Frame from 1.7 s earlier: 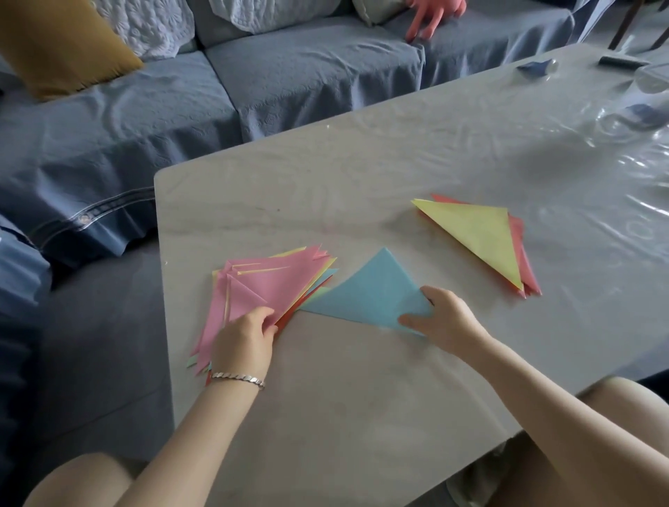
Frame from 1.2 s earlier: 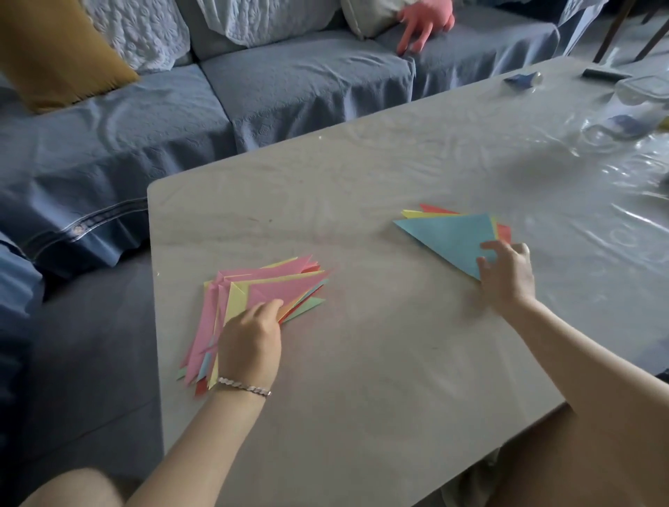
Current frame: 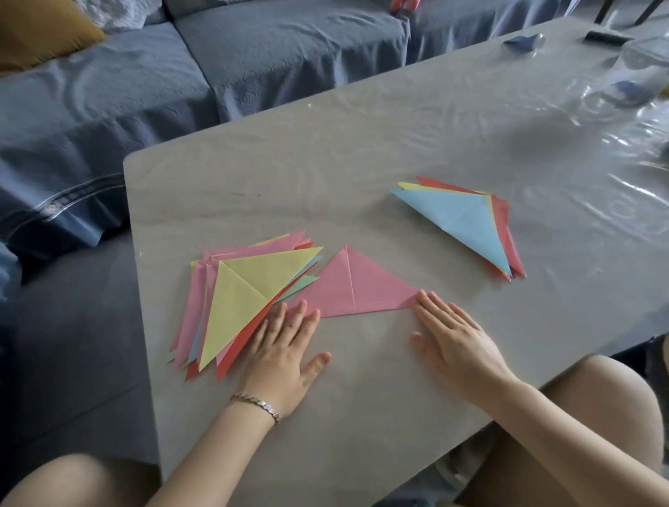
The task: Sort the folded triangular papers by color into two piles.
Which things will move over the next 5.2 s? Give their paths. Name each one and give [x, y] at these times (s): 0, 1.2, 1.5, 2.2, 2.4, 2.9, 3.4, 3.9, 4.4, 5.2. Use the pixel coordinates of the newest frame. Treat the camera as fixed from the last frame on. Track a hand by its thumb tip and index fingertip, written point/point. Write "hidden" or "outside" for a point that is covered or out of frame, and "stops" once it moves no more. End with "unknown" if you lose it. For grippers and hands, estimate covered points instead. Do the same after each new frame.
pink folded paper triangle: [351, 289] [420, 231] [461, 217] stops
yellow folded paper triangle: [248, 290] [253, 281] [250, 278] [357, 307] [359, 294] [356, 297] [353, 303] [351, 303] [377, 286] [466, 204]
pink folded paper triangle: hidden hidden hidden [241, 283] [241, 283] [241, 283] [241, 283] [241, 283] [240, 275] [350, 270]
left hand: [328, 353]/[311, 300] [267, 301]/[250, 279] [260, 291]/[256, 282] [335, 327]/[361, 320] [345, 322]/[364, 313] [345, 356]/[353, 308] [313, 358]/[293, 313] [271, 314]/[272, 298] [234, 310]/[245, 289] [305, 300]/[322, 276]
right hand: [410, 321]/[415, 313] [457, 255]/[446, 248] [480, 236]/[497, 200] [428, 258]/[441, 230] [389, 328]/[379, 309] [377, 337]/[382, 323] [430, 339]/[433, 325] [371, 317]/[395, 274] [412, 302]/[412, 286] [436, 245]/[488, 201]

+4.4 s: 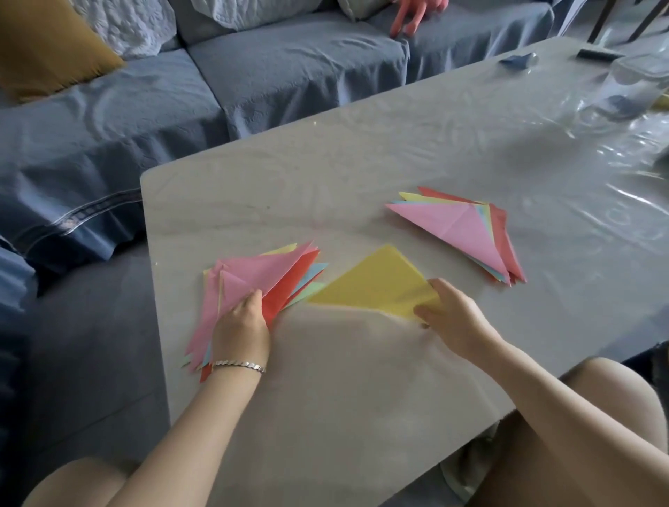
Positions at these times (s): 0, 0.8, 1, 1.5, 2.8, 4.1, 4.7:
yellow folded paper triangle: [382, 285] [464, 211] [451, 208] [443, 201] stops
pink folded paper triangle: [252, 281] [355, 275] [361, 274] [376, 301] [368, 307] [458, 217] [459, 223]
red folded paper triangle: [284, 287] [284, 287] [284, 287] [284, 287] [284, 287] [361, 269] [373, 305]
left hand: [245, 315]/[255, 295] [314, 304]/[329, 282] [318, 300]/[333, 280] [347, 323]/[369, 305] [287, 320]/[288, 322] [310, 305]/[327, 288] [335, 342]/[361, 335]
right hand: [416, 306]/[415, 291] [438, 252]/[487, 210] [437, 248]/[471, 215] [415, 295]/[406, 285] [398, 310]/[407, 273] [470, 240]/[480, 220] [417, 347]/[400, 330]

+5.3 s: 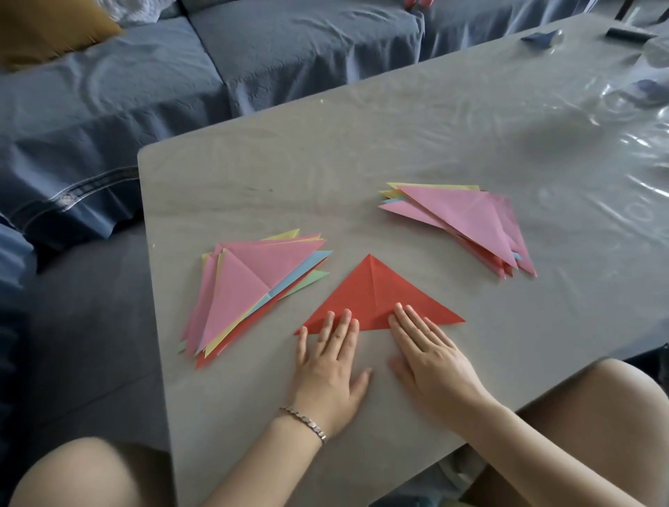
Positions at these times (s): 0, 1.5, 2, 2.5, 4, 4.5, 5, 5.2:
red folded paper triangle: [373, 299] [373, 297] [430, 227] [462, 204] [418, 183] stops
pink folded paper triangle: [248, 276] [253, 266] [308, 249] [375, 287] [375, 289] [374, 287] stops
yellow folded paper triangle: hidden hidden [247, 276] [247, 276] [247, 276] [247, 276] [252, 265] [257, 265]
left hand: [363, 371]/[346, 329] [244, 287]/[246, 275] [276, 285]/[281, 290] [346, 301]/[355, 297] [339, 330]/[314, 314] [310, 348]/[296, 332] [266, 287]/[248, 264] [265, 289]/[252, 272]
right hand: [392, 339]/[400, 322] [402, 305]/[411, 295] [454, 255]/[464, 230] [471, 244]/[463, 238] [445, 326]/[462, 311] [435, 317]/[446, 292] [391, 308]/[414, 273] [412, 296]/[419, 296]

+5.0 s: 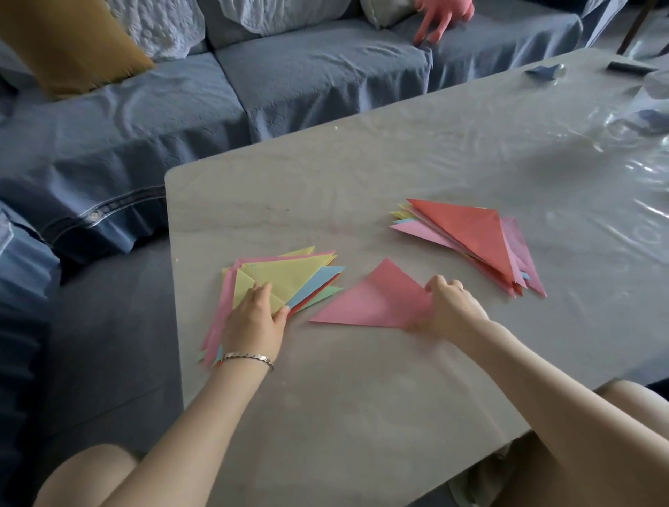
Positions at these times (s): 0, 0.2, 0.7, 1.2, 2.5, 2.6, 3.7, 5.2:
pink folded paper triangle: [384, 300] [383, 301] [471, 224] [474, 235] [474, 235] [474, 235] [474, 235] hidden
yellow folded paper triangle: [271, 279] [274, 280] [366, 287] [376, 300] [377, 307] [377, 307] [427, 244] [475, 239]
blue folded paper triangle: [316, 282] [316, 282] [316, 282] [316, 282] [316, 282] [316, 282] [304, 265] [364, 309]
left hand: [282, 301]/[266, 279] [281, 303]/[268, 287] [332, 312]/[346, 300] [368, 327]/[377, 330] [321, 361]/[306, 342] [322, 355]/[306, 330] [269, 317]/[284, 298] [313, 354]/[311, 349]
right hand: [403, 325]/[425, 291] [424, 313]/[431, 313] [503, 241]/[504, 219] [414, 328]/[405, 314] [457, 348]/[463, 339] [460, 351]/[466, 338] [457, 268]/[462, 276] [435, 335]/[436, 331]

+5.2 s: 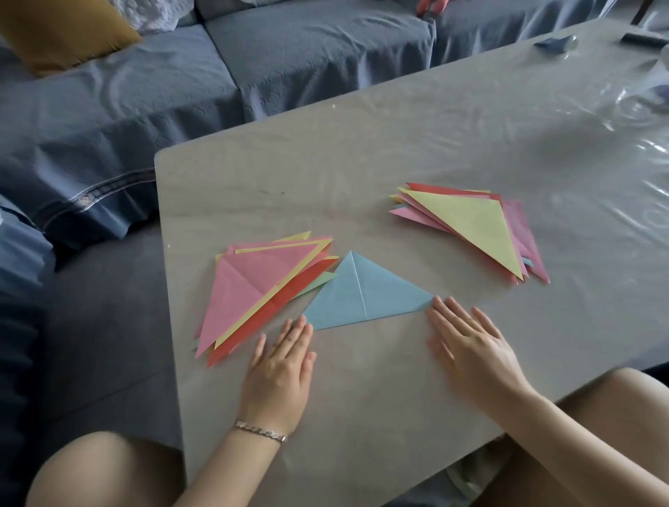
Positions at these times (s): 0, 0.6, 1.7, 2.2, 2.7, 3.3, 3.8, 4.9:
blue folded paper triangle: [361, 296] [353, 300] [467, 192] [474, 215] stops
pink folded paper triangle: [248, 280] [248, 280] [325, 268] [371, 301] [371, 297] [374, 301] [375, 300] [495, 201]
yellow folded paper triangle: hidden hidden [257, 276] [257, 276] [257, 276] [257, 276] [257, 276] [358, 286]
left hand: [309, 342]/[307, 336] [262, 325]/[263, 327] [289, 307]/[303, 288] [346, 326]/[364, 328] [374, 344]/[368, 333] [313, 339]/[307, 335] [301, 368]/[295, 354] [313, 313]/[331, 290]
right hand: [432, 322]/[434, 318] [384, 298]/[398, 263] [493, 231]/[501, 199] [444, 270]/[447, 257] [385, 337]/[389, 325] [464, 331]/[464, 319] [459, 339]/[460, 329] [507, 225]/[520, 208]

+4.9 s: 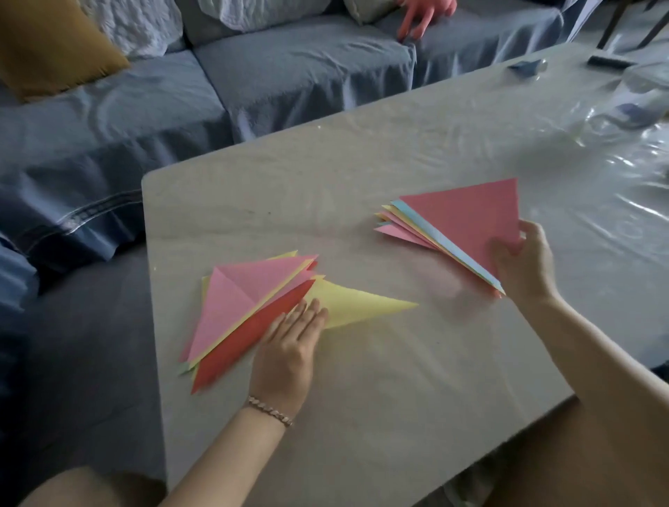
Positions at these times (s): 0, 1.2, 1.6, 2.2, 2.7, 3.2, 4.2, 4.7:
pink folded paper triangle: [477, 218] [462, 250] stops
yellow folded paper triangle: [346, 305] [363, 322] [365, 324] [362, 323] [360, 318] [380, 312] [435, 223] [437, 225]
pink folded paper triangle: [238, 296] [238, 296] [238, 296] [238, 296] [244, 289] [249, 288] [310, 285] [352, 315]
left hand: [301, 334]/[320, 310] [347, 375]/[344, 360] [301, 360]/[294, 358] [266, 347]/[269, 346] [240, 319]/[227, 297] [232, 321]/[228, 303] [278, 314]/[290, 310] [318, 334]/[328, 342]
right hand: [488, 242]/[501, 224] [389, 355]/[383, 349] [447, 362]/[444, 348] [413, 337]/[418, 309] [381, 343]/[400, 321] [412, 330]/[417, 314] [415, 282]/[418, 239] [399, 281]/[387, 272]

